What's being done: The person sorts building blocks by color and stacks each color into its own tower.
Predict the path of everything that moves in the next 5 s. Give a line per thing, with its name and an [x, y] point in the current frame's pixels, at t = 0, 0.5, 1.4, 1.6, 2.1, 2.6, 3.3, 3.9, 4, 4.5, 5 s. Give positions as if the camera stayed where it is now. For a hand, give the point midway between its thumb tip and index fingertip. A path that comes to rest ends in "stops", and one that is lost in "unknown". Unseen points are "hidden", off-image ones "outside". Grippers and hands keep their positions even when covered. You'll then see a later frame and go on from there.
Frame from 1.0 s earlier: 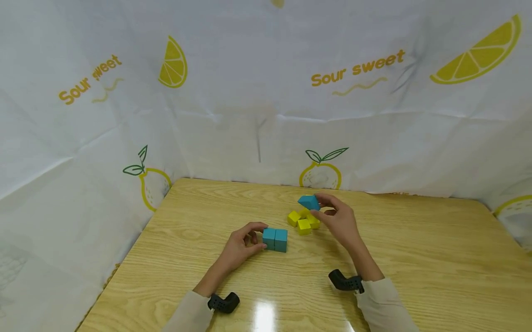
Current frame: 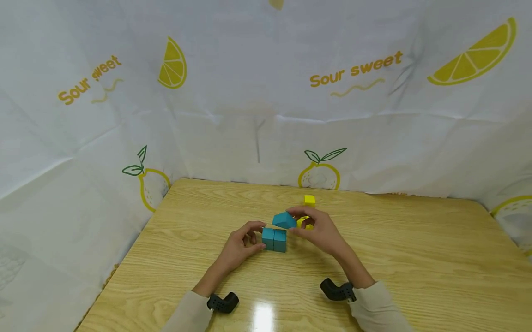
blue triangular block: [284, 220] [276, 228] stops
left hand: [270, 237] [270, 236] [271, 236] [270, 236] [271, 236] [270, 236] [262, 251] [311, 279] [315, 277] [323, 263] [319, 249]
right hand: [295, 222] [288, 230] [284, 233] [284, 233] [284, 233] [285, 231] [316, 227] [320, 234] [316, 233] [310, 228] [314, 230]

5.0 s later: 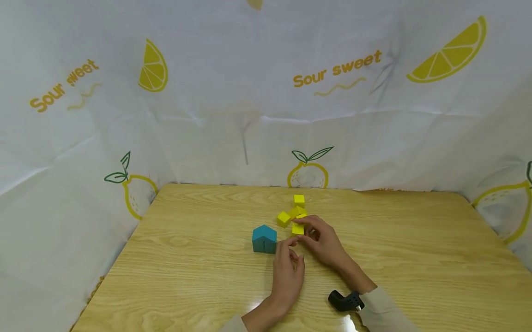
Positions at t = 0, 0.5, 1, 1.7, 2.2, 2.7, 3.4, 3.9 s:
yellow cube: [298, 229] [306, 234] [310, 237] [310, 238] [315, 243] [320, 251] stops
left hand: [308, 249] [309, 242] [314, 237] [313, 237] [318, 243] [323, 251] stops
right hand: [303, 230] [312, 233] [317, 237] [320, 238] [325, 244] [330, 251] stops

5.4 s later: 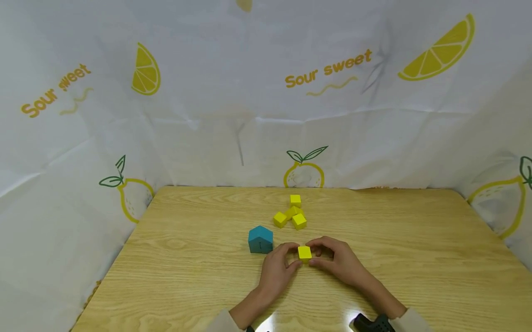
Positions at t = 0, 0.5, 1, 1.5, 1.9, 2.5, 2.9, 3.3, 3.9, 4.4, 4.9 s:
yellow cube: [299, 221] [299, 221] [299, 221] [299, 221] [299, 222] [301, 223] [302, 222] [303, 221] [307, 224] [312, 232] [317, 243]
right hand: [314, 255] [319, 232] [313, 222] [308, 221] [309, 223] [310, 223] [311, 223] [313, 222] [318, 224] [323, 232] [328, 243]

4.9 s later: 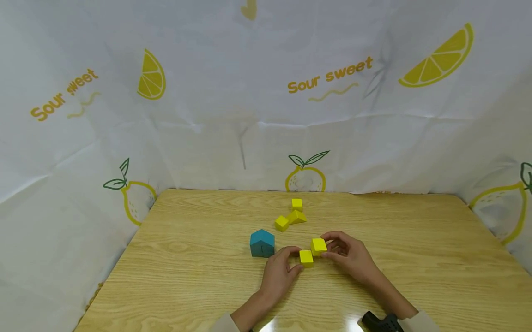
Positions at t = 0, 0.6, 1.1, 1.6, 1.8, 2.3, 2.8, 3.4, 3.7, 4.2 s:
yellow cube: [318, 246] [319, 253] [318, 255] stops
right hand: [329, 246] [329, 254] [328, 257] [328, 259] [328, 260] [328, 259] [331, 248] [316, 234] [306, 229] [293, 225]

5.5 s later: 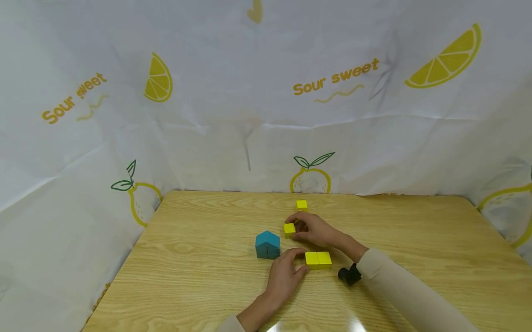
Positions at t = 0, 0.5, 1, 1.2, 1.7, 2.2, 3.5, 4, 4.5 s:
yellow cube: [289, 230] [293, 231] [298, 233] [302, 234] [311, 243] [316, 253] stops
right hand: [296, 231] [299, 231] [305, 233] [309, 234] [318, 243] [323, 253] stops

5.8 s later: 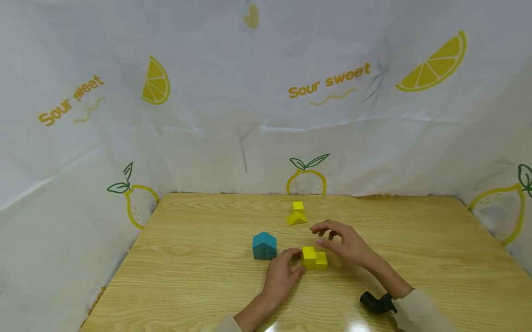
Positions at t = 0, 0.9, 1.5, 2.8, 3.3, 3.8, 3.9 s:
right hand: [322, 236] [315, 217] [309, 211] [303, 208] [303, 210] [308, 211] [309, 212]

